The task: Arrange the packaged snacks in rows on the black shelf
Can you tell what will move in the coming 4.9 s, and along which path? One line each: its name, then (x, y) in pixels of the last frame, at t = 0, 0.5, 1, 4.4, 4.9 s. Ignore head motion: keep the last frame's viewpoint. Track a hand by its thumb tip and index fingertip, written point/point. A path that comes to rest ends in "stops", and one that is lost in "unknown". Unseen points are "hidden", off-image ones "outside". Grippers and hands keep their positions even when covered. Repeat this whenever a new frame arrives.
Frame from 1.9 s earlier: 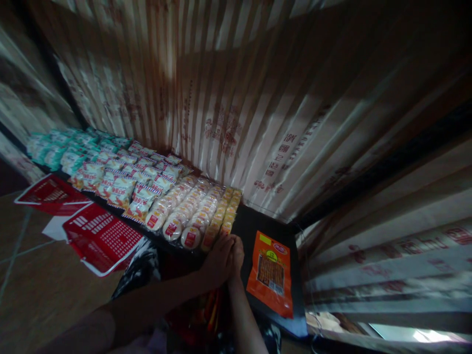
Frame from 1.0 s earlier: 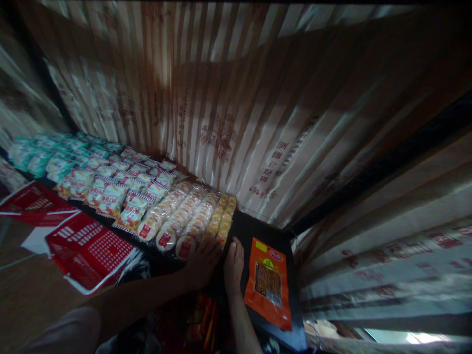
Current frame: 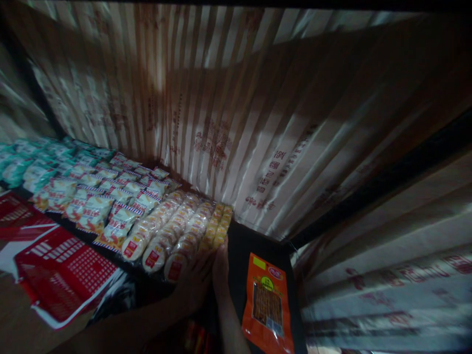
right hand: (223, 246)/(219, 235) (233, 231)/(231, 224) (238, 225)/(236, 218) unknown

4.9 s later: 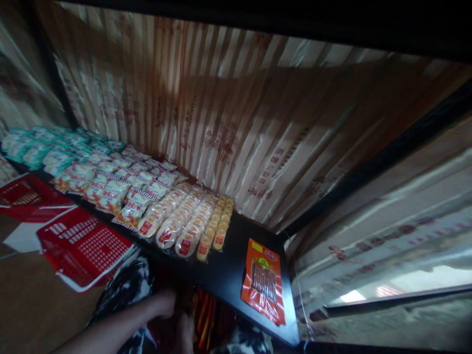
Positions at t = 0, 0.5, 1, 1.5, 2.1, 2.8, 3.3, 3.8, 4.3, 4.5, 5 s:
small yellow biscuit packet with red label: hidden (185, 304) (192, 294) (203, 288) (218, 271) (216, 264) (215, 264) (219, 261) (220, 255) (220, 253) (221, 247)

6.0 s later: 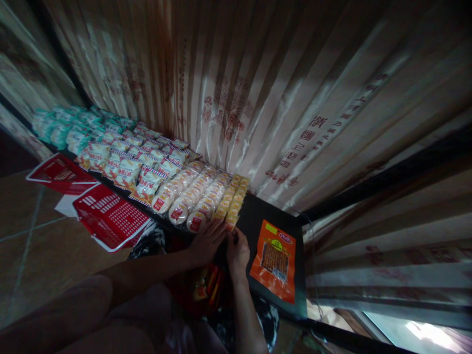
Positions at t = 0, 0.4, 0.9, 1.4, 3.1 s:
right hand: (231, 232)/(232, 228) (235, 235)/(236, 230) (240, 225)/(243, 217) (240, 221)/(244, 213) unknown

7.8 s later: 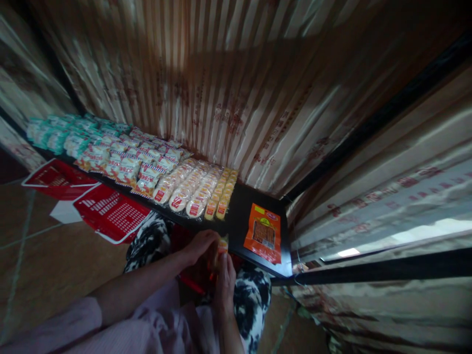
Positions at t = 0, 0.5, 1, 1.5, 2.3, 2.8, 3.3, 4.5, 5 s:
small yellow biscuit packet with red label: (222, 247) (224, 242) (230, 240) (226, 236) (217, 231) (214, 227) (218, 225) (223, 220) (222, 218)
left hand: (219, 235)/(219, 242) (222, 235)/(220, 241) (221, 239)/(223, 236) (220, 240)/(224, 236) (217, 228)/(218, 227) (213, 228)/(214, 224) (209, 229)/(213, 222) (216, 222)/(220, 217) (214, 225)/(220, 217)
right hand: (224, 254)/(217, 248) (226, 253)/(224, 242) (231, 249)/(232, 240) (228, 246)/(231, 237) (216, 241)/(223, 233) (213, 238)/(217, 232) (217, 232)/(219, 228) (223, 222)/(225, 220) (222, 220)/(224, 218)

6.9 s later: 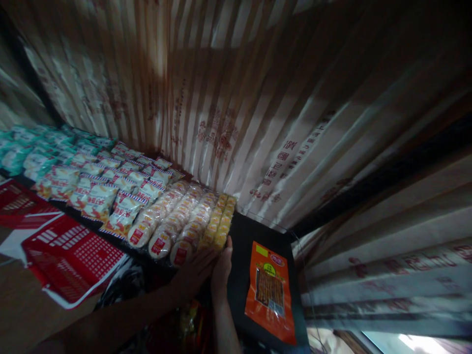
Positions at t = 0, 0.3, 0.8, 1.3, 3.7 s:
left hand: (208, 274)/(220, 263) (208, 274)/(219, 264) (208, 274)/(217, 264) (201, 293)/(210, 284) (179, 331)/(185, 323)

